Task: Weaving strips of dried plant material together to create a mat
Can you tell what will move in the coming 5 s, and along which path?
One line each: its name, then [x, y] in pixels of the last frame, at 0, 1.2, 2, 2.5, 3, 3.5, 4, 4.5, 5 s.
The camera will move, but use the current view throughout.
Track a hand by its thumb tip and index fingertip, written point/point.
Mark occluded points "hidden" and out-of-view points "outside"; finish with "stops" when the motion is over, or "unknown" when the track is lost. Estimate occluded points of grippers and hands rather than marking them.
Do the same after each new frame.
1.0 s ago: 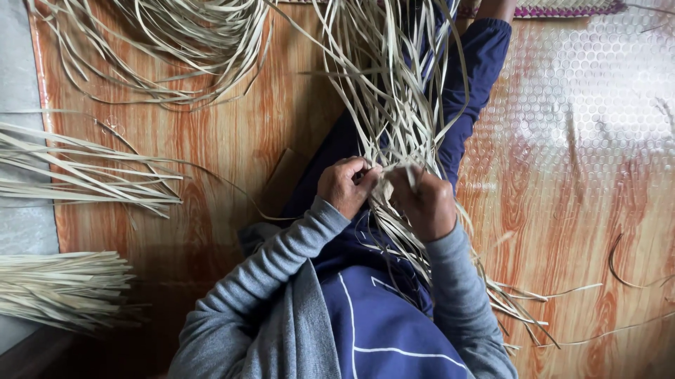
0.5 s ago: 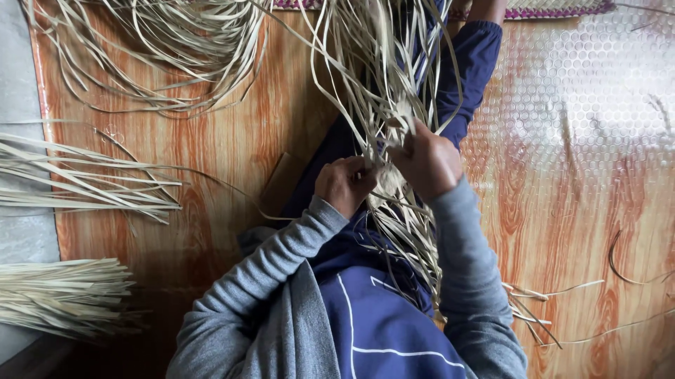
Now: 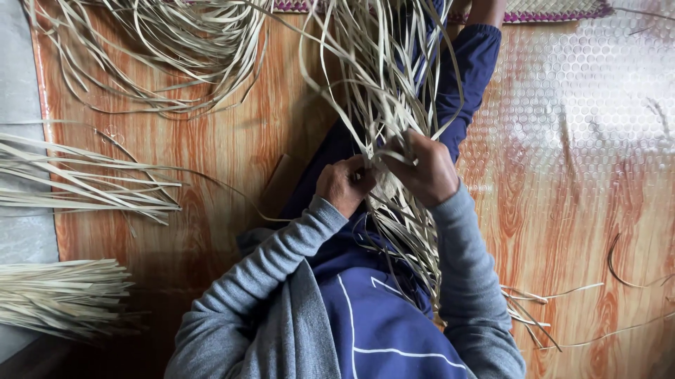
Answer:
partly woven bunch of dried plant strips: [390, 156] [395, 162] [389, 160] [396, 161] [398, 171] [397, 170] [402, 173] [410, 173] [409, 164]
left hand: [381, 172]/[371, 176] [380, 172]/[363, 180] [389, 172]/[374, 179] [385, 169]/[375, 171] [383, 172]/[378, 172] [389, 175]/[371, 177] [395, 174]/[383, 174] [383, 170]/[377, 172] [399, 178]/[380, 173]
right hand: [380, 159]/[395, 155] [385, 193]/[398, 193] [393, 156]/[405, 162] [387, 190]/[396, 186] [405, 206]/[417, 198] [393, 193]/[404, 195] [406, 193]/[414, 148] [366, 218]/[370, 191] [361, 211]/[428, 166]

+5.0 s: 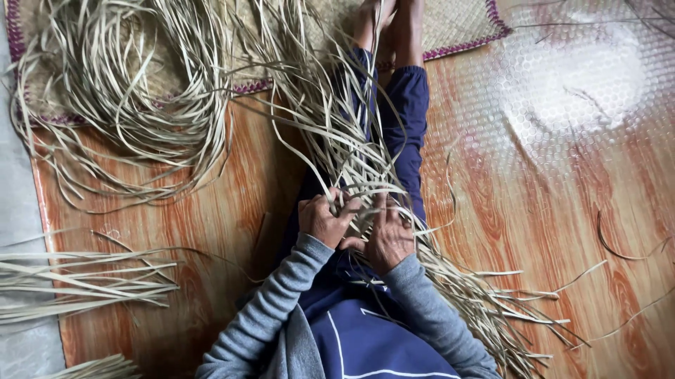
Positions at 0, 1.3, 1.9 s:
partly woven bunch of dried plant strips: [367, 189] [351, 190] [353, 204]
left hand: [361, 204]/[344, 204] [335, 199]/[325, 209] [309, 203]/[319, 216]
right hand: [339, 242]/[385, 186] [348, 246]/[377, 195] [440, 248]/[458, 222]

